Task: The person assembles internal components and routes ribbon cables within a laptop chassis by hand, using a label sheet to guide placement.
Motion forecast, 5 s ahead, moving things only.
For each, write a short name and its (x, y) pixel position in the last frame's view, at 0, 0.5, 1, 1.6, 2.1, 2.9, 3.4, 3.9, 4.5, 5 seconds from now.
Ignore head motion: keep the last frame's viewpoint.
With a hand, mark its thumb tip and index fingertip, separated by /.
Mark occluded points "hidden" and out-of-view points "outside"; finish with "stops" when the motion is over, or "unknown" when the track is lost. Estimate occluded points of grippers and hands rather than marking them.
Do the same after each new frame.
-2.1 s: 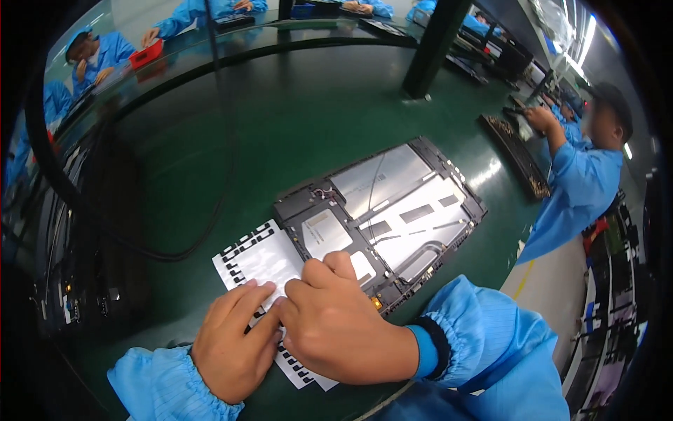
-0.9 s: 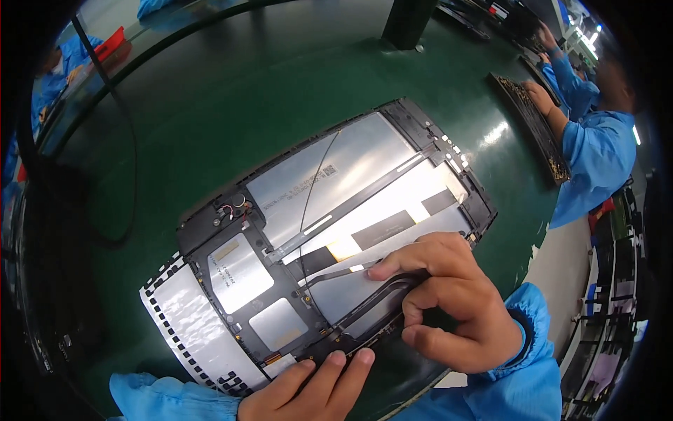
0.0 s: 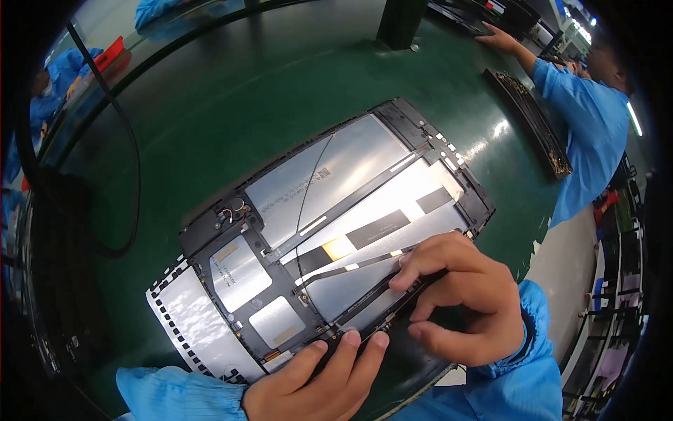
open black laptop chassis with silver panels: (336, 234) (337, 234) (338, 225) (344, 220) (344, 220) (351, 211) (352, 203) (360, 201) stops
white label sheets with black stickers: (202, 328) (202, 328) (202, 328) (216, 327) (210, 304) (184, 274) stops
left hand: (350, 386)/(363, 357) (354, 385)/(363, 356) (340, 388)/(369, 365) (218, 358)/(209, 328) (208, 348)/(201, 321) (397, 330)/(426, 298) (399, 329)/(432, 299) (425, 319)/(452, 285) (425, 318)/(450, 283) (423, 320)/(446, 288)
right hand: (419, 329)/(422, 320) (407, 328)/(412, 320) (418, 315)/(411, 308) (259, 382)/(262, 376) (236, 390)/(234, 376) (474, 255)/(477, 253) (471, 258)/(476, 257) stops

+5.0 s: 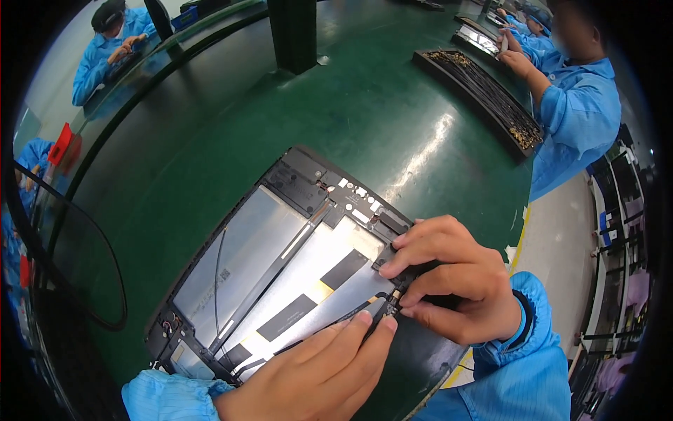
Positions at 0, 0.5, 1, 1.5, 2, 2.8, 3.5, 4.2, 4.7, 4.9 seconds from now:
open black laptop chassis with silver panels: (284, 272) (283, 273) (283, 269) (286, 273) (283, 270) (295, 312) (283, 290) (287, 290) (292, 299) (259, 272)
left hand: (363, 382)/(380, 352) (362, 384)/(376, 355) (361, 393)/(374, 361) (355, 383)/(374, 353) (363, 380)/(378, 351) (242, 322)/(235, 267) (203, 288)/(194, 240) (211, 283)/(197, 238) (216, 276)/(211, 240) (163, 289)/(164, 238)
right hand: (414, 306)/(415, 303) (414, 308)/(417, 302) (404, 324)/(408, 311) (401, 316)/(406, 305) (405, 298)/(409, 293) (427, 291)/(427, 282) (383, 358)/(372, 354) (360, 388)/(348, 380) (386, 368)/(396, 343) (447, 310)/(430, 227)

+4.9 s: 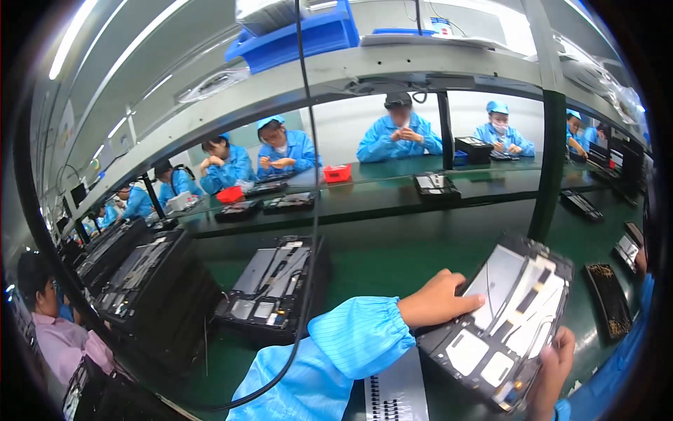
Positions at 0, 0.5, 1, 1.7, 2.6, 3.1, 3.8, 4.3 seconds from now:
open black laptop chassis with silver panels: (503, 319) (341, 239) (270, 273) (270, 275) (276, 274) stops
left hand: (488, 299)/(467, 292) (304, 232)/(307, 220) (232, 287)/(231, 267) (212, 278)/(239, 281) (216, 274)/(251, 269) (218, 273)/(255, 266) (212, 273)/(247, 264) (221, 269)/(245, 256)
right hand: (549, 350)/(553, 327) (388, 261)/(401, 234) (276, 302)/(310, 271) (294, 272)/(316, 261) (308, 277)/(324, 266) (319, 272)/(330, 267) (307, 271)/(320, 264) (307, 264)/(325, 248)

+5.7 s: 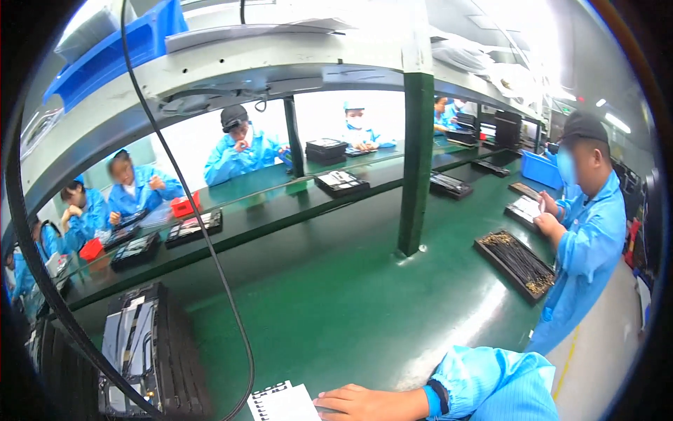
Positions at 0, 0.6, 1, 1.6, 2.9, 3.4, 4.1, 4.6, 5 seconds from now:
right hand: outside/(317, 417) outside outside/(321, 420) outside outside/(322, 420) outside/(320, 420) outside/(325, 407) (375, 322)/(377, 303) (374, 329)/(374, 309)

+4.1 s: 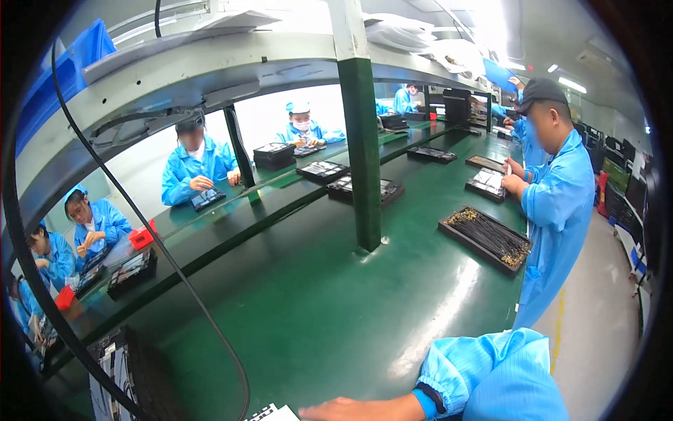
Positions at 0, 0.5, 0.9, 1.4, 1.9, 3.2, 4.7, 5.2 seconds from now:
open black laptop chassis on foam pad: (364, 189) (364, 189) (364, 189) (364, 189) (364, 189) (308, 231) (283, 257) (262, 264)
white label sheets with black stickers: (273, 415) (273, 415) (273, 415) (273, 415) (273, 415) outside outside outside
right hand: outside (346, 328)/(344, 308) (346, 334)/(342, 314) (295, 311)/(297, 299) (322, 260)/(326, 246) (326, 237)/(325, 229) (317, 242)/(330, 231) (274, 256)/(300, 242)

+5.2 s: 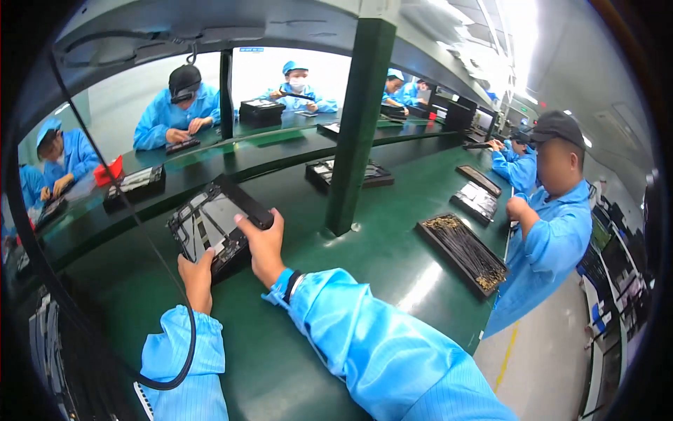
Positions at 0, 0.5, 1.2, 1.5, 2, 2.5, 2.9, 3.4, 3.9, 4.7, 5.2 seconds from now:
open black laptop chassis on foam pad: (219, 226) (229, 227) (303, 361) (319, 375) (302, 386) (302, 381) (307, 379) (300, 383) stops
white label sheets with black stickers: (143, 400) (143, 400) (143, 400) (143, 400) (143, 400) outside outside outside outside outside outside
left hand: (208, 250)/(190, 247) (227, 253)/(175, 242) outside/(181, 363) outside/(205, 385) outside/(218, 419) outside outside outside outside outside outside
right hand: (237, 219)/(269, 208) (266, 213)/(281, 204) (398, 352)/(402, 306) (398, 383)/(409, 334) (362, 339)/(365, 323) (362, 336)/(366, 319) (354, 350)/(357, 337) outside outside outside outside

